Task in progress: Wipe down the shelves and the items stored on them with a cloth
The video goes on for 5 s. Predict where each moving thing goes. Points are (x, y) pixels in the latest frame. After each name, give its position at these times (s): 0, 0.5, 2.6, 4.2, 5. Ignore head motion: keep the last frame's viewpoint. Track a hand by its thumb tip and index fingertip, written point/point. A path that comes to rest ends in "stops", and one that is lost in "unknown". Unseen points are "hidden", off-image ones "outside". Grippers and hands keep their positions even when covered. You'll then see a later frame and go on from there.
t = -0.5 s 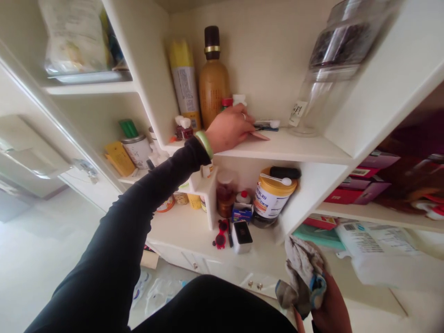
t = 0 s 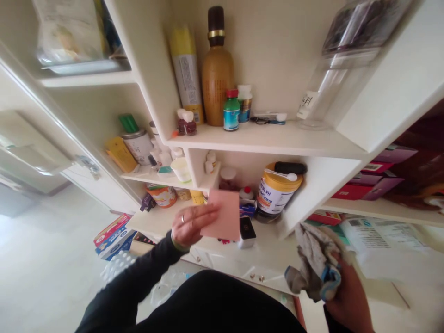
gray cloth with blue trim: (316, 262) hidden outside (298, 128) (303, 138)
flat pink pad: (222, 215) (227, 228) stops
small clear jar with dark contents: (361, 28) hidden (284, 129) (207, 228) (207, 228)
tall clear plastic container: (327, 93) (327, 93) (327, 93) (327, 93) (320, 56)
left hand: (209, 218)/(217, 210) (217, 231)/(224, 229) (289, 158)/(276, 94) (213, 238)/(203, 220) unknown

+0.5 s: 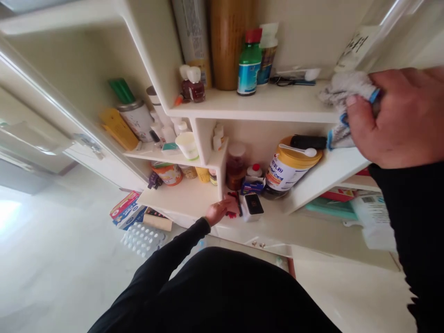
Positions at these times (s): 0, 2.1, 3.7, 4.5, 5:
gray cloth with blue trim: hidden hidden (334, 88) (339, 102) (337, 96)
small clear jar with dark contents: hidden (335, 79) (214, 205) stops
tall clear plastic container: (371, 37) (371, 37) (371, 37) outside outside
left hand: (224, 208)/(231, 206) (326, 125)/(333, 19) (220, 213)/(210, 197) unknown

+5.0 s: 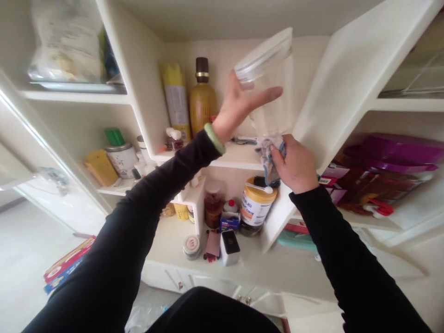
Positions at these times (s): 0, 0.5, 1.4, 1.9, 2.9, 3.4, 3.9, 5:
gray cloth with blue trim: (271, 155) hidden hidden (297, 159) (284, 163) (282, 159) (283, 157) hidden
tall clear plastic container: (269, 83) (236, 216) (178, 219) (170, 229) (171, 232) stops
white scoop and small tools bunch: (244, 141) (244, 141) (244, 141) (244, 141) (244, 141) (258, 142) (255, 118) hidden
left hand: (285, 88)/(259, 70) (236, 244)/(229, 193) (188, 235)/(172, 201) (180, 235)/(166, 219) (247, 142)/(258, 134) (246, 145)/(246, 146) (242, 129)/(250, 126) unknown

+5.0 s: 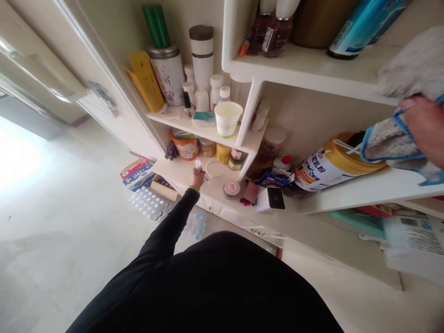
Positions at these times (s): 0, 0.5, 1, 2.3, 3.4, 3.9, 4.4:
gray cloth with blue trim: hidden (394, 90) (368, 80) (397, 175) (294, 176) (297, 169) (296, 173)
green bottle with red cap: (361, 23) (361, 23) (361, 23) (319, 175) (274, 190) stops

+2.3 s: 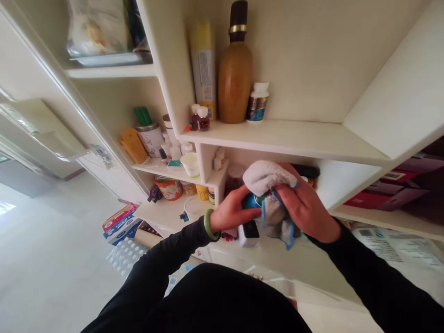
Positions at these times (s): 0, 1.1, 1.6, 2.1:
gray cloth with blue trim: (272, 194) (244, 204) stops
green bottle with red cap: (253, 201) (236, 219) stops
left hand: (267, 212)/(265, 186) (248, 223)/(238, 221) (250, 229)/(240, 216) (251, 232)/(243, 224)
right hand: (279, 176)/(266, 168) (242, 202)/(248, 195) (243, 199)/(249, 190) (239, 199)/(244, 191)

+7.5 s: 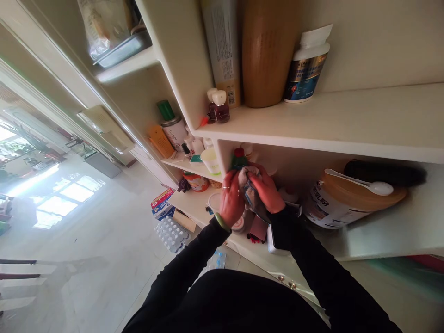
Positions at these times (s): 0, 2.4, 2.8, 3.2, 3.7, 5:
gray cloth with blue trim: (250, 185) (292, 228) (307, 236) (280, 242) (277, 225) (283, 214)
white bottle with dark blue label: (307, 67) hidden (277, 235) (271, 242) (262, 253) (274, 226)
left hand: (238, 192)/(242, 170) (294, 241)/(302, 218) (298, 265)/(283, 226) unknown
right hand: (248, 171)/(245, 164) (288, 234)/(304, 214) (301, 227)/(321, 216) (266, 231)/(269, 219) (277, 220)/(271, 208) (281, 213)/(283, 201)

